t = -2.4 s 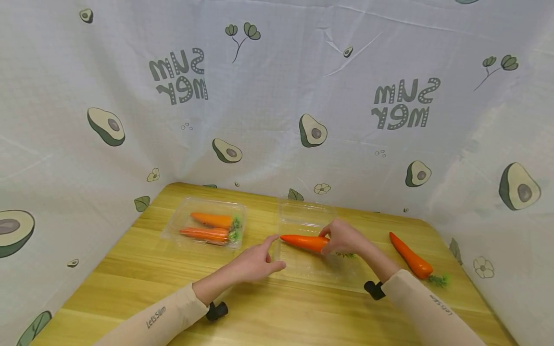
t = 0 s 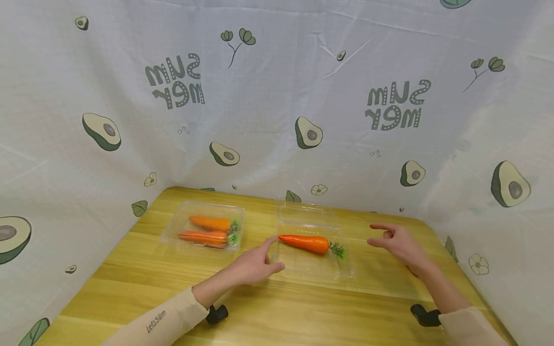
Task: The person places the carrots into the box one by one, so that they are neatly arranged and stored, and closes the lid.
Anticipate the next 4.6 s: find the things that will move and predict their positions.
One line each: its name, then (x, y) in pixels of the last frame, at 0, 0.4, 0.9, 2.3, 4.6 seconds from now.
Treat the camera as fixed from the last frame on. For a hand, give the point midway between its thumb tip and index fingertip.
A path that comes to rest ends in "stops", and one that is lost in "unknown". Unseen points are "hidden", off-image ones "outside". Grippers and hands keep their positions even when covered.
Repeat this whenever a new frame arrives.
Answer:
orange carrot with green top: (409, 258) (409, 258) (409, 258) (409, 258) (400, 250)
right hand: (379, 234) (393, 239) (404, 242) (431, 257) (421, 257)

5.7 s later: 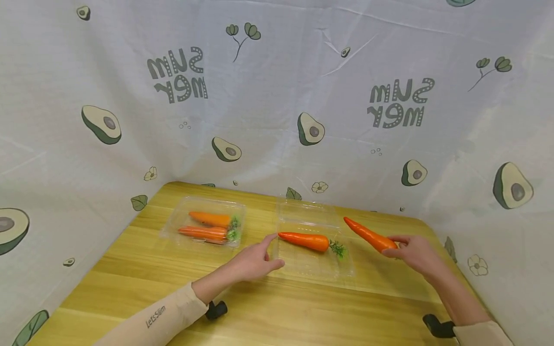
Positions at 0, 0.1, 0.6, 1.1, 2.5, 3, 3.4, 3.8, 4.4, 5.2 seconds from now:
orange carrot with green top: (375, 239) (372, 238) (359, 238) (343, 241) (311, 252) (310, 254) (309, 255) stops
left hand: (291, 248) (291, 249) (291, 249) (291, 249) (291, 249) (291, 249) (291, 248) (294, 244) (292, 229) (290, 220)
right hand: (397, 247) (394, 246) (381, 246) (366, 249) (333, 256) (332, 259) (334, 260) (334, 260) (341, 238) (352, 226)

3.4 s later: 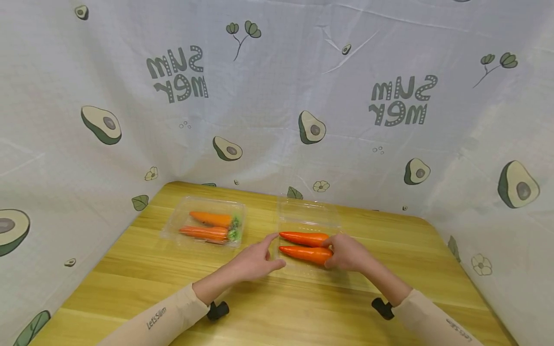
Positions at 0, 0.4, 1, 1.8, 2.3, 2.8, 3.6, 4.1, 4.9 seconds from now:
left hand: (292, 248) (295, 244) (293, 228) (291, 220) stops
right hand: (336, 260) (335, 260) (343, 238) (354, 225) stops

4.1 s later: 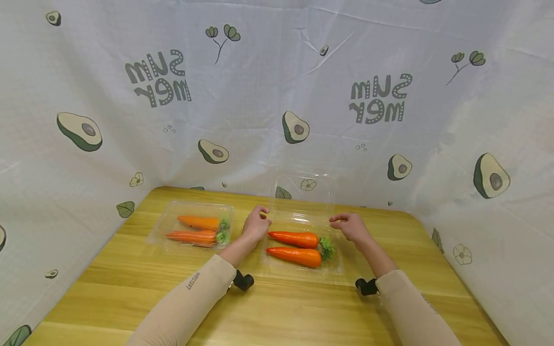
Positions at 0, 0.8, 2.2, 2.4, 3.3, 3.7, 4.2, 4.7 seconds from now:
left hand: (280, 218) (280, 219) (280, 211) (280, 212) (275, 218) (277, 224) (272, 239) (272, 250)
right hand: (341, 224) (340, 226) (340, 227) (343, 226) (356, 237) (357, 249) (352, 261) (353, 270)

